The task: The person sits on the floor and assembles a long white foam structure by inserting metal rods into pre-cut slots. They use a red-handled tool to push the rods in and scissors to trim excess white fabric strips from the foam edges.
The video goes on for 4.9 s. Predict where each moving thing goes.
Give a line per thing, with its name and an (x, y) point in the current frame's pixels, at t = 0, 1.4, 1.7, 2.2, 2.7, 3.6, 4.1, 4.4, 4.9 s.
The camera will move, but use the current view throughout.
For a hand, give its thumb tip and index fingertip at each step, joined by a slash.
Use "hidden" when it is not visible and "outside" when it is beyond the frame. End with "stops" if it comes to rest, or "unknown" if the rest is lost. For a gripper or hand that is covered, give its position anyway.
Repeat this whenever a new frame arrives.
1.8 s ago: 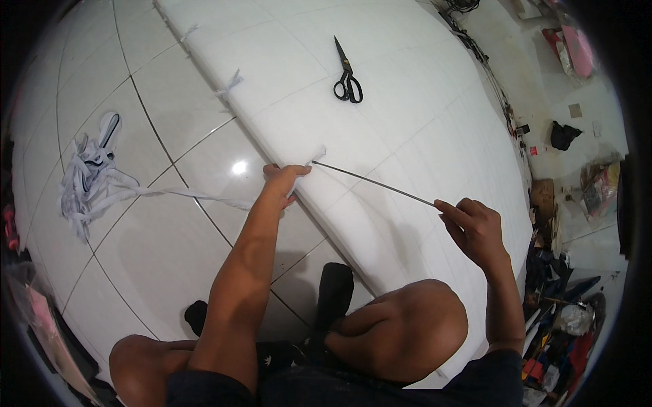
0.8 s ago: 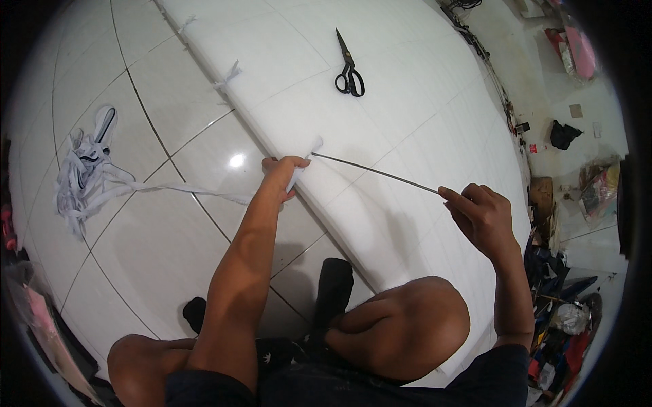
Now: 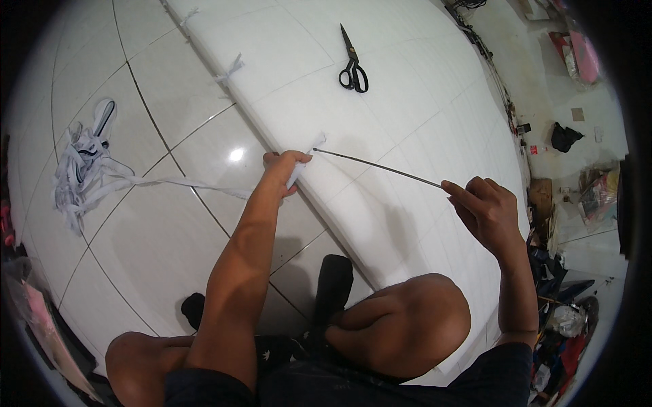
long red-handled screwdriver: (397, 172) (392, 154) (393, 154) (378, 122) (356, 126) (345, 120) (399, 94) (403, 123) (384, 136)
short white fabric strip: (308, 155) (307, 158) (308, 157) (300, 162) (301, 161) (293, 150) (284, 157) (296, 161) (280, 166)
left hand: (308, 158)/(280, 159) (308, 157)/(280, 160) (310, 157)/(281, 160) (305, 141)/(298, 150) (305, 139)/(293, 148) (298, 134)/(289, 132) (278, 139)/(278, 139) (284, 162)/(289, 148) (266, 173)/(259, 180)
right hand: (458, 200)/(449, 184) (464, 175)/(450, 161) (464, 175)/(451, 160) (428, 112)/(414, 104) (389, 115)/(386, 113) (372, 108)/(374, 107) (454, 102)/(455, 92) (430, 165)/(428, 165) (392, 179)/(396, 177)

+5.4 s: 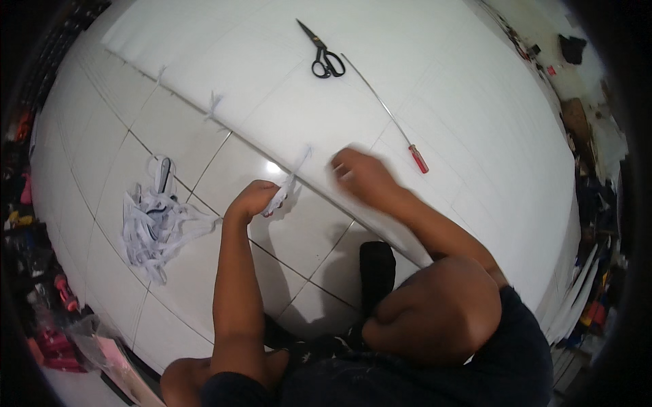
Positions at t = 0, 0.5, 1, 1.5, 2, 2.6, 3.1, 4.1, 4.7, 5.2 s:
short white fabric strip: (294, 173) (295, 164) (293, 157) (294, 161) (297, 165) (302, 157) (296, 163) (271, 161) (275, 165) (291, 161)
left hand: (280, 191)/(283, 201) (291, 174)/(286, 181) (295, 157)/(292, 157) (296, 167)/(288, 163) (293, 156)/(292, 166) (295, 157)/(295, 164) (280, 161)/(276, 167) (267, 158)/(270, 159) (280, 165)/(271, 164) (285, 160)/(290, 160)
right hand: (341, 176)/(335, 167) (303, 211)/(306, 208) (304, 202)/(302, 199) (294, 154)/(299, 149) (306, 171)/(310, 161) (307, 163)/(311, 157) (317, 170)/(324, 165) (274, 164)/(267, 160) (286, 167)/(286, 161) (298, 160)/(299, 155)

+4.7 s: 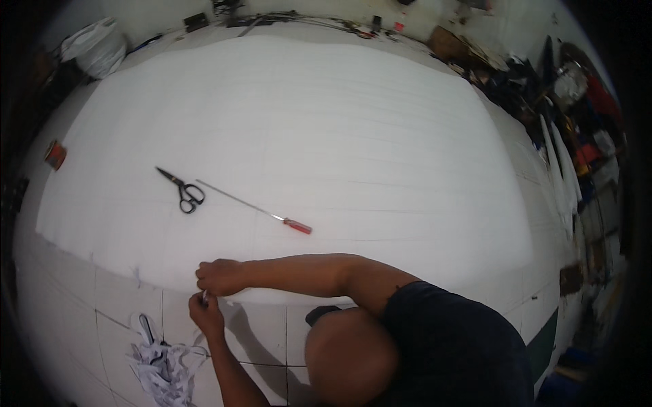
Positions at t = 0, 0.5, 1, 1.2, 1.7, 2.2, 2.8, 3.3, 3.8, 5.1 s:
black scissors: (182, 188) (182, 188) (182, 188) (182, 188) (183, 183) (243, 273) (256, 254) (258, 231) stops
tangled bundle of white fabric strips: (163, 368) (163, 368) (163, 368) (163, 368) (166, 368) (164, 372) (177, 363) (153, 358) (194, 367) (233, 399)
short white fabric strip: (205, 295) (212, 287) (215, 292) (217, 290) (213, 291) (204, 294) (205, 286) stops
left hand: (210, 292)/(204, 295) (208, 288)/(213, 286) (207, 296)/(210, 302) (209, 297)/(212, 304) (206, 323)/(209, 331) (183, 320)/(187, 326) (132, 331)/(138, 334) (173, 330)/(172, 326) (185, 357)/(174, 348) (151, 400)/(137, 397)
right hand: (212, 294)/(210, 288) (215, 285)/(214, 280) (228, 277)/(225, 272) (228, 277)/(227, 272) (192, 200)/(200, 190) (273, 283)/(267, 255) (276, 272)/(281, 251) (245, 299)/(217, 269) (220, 342)/(228, 343) (381, 305)/(373, 295)

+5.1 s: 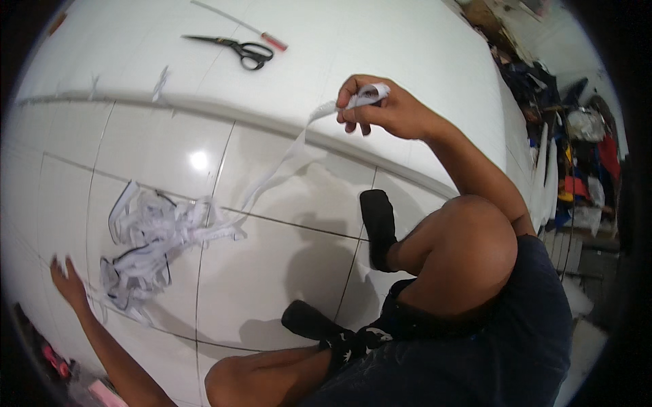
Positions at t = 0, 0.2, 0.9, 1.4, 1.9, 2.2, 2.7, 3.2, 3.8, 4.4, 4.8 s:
tangled bundle of white fabric strips: (153, 239) (171, 232) (158, 235) stops
large white foam sheet: (316, 46) (316, 46) (316, 46) (364, 75) (377, 40) (373, 28) (374, 25) (368, 22) (371, 23) (368, 26) (367, 43)
left hand: (76, 250)/(65, 247) (155, 182)/(144, 156) (294, 137)/(261, 137) (284, 112)/(284, 113) (305, 102)/(295, 121) (293, 112)/(301, 114) (314, 107)/(310, 115) (315, 110)/(312, 120) (317, 109)/(310, 118) (313, 117)/(309, 125) (305, 122)/(305, 129)
right hand: (359, 116)/(351, 109) (329, 103)/(320, 97) (396, 173)/(401, 143) (404, 171)/(411, 138) (371, 153)/(367, 120) (339, 139)/(330, 112) (343, 124)/(330, 101) (343, 124)/(327, 98) (344, 120)/(329, 94) (349, 115)/(323, 97) (366, 143)/(347, 113)

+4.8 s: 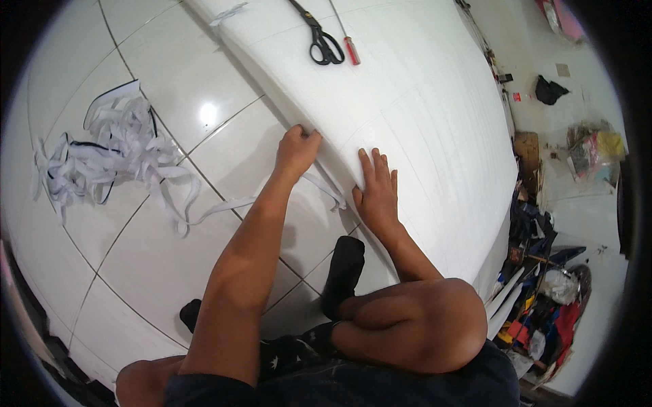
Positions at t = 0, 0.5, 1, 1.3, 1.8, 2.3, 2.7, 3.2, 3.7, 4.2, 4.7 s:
large white foam sheet: (413, 102) (410, 111) (444, 167) (441, 179) (410, 143) (426, 109) (420, 96) (421, 93) (423, 93) (420, 90) (413, 87)
left hand: (318, 132)/(313, 139) (306, 123)/(307, 130) (324, 114)/(296, 117) (320, 113)/(286, 120) (320, 106)/(266, 110) (315, 107)/(275, 113) (319, 103)/(280, 112) (343, 119)/(323, 130) (332, 121)/(317, 127) (338, 118)/(305, 135) (306, 127)/(312, 129)
right hand: (360, 188)/(362, 150) (351, 192)/(363, 155) (413, 252)/(431, 245) (428, 258)/(441, 258) (436, 247)/(448, 244) (360, 168)/(372, 141) (364, 166)/(376, 139) (364, 166)/(377, 140) (363, 169)/(375, 141) (337, 177)/(345, 148) (341, 176)/(349, 147)

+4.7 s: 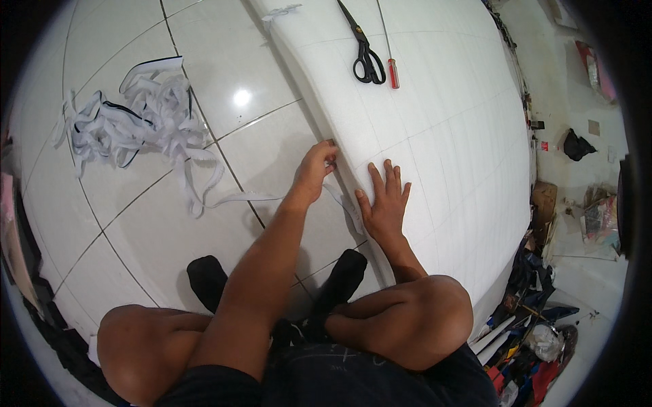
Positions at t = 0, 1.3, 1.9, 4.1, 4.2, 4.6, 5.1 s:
long red-handled screwdriver: (386, 37) (386, 37) (386, 37) (386, 37) (386, 37) (392, 33) (441, 88)
large white foam sheet: (446, 122) (452, 118) (466, 127) stops
left hand: (338, 140)/(343, 142) (352, 155)/(336, 148) (361, 150)/(311, 124) (379, 200)/(336, 183) stops
right hand: (360, 193)/(374, 166) (367, 189)/(374, 158) (364, 193)/(390, 165) (387, 198)/(396, 188) (392, 191)/(402, 180) (362, 69)/(370, 62) (452, 135)/(452, 130)

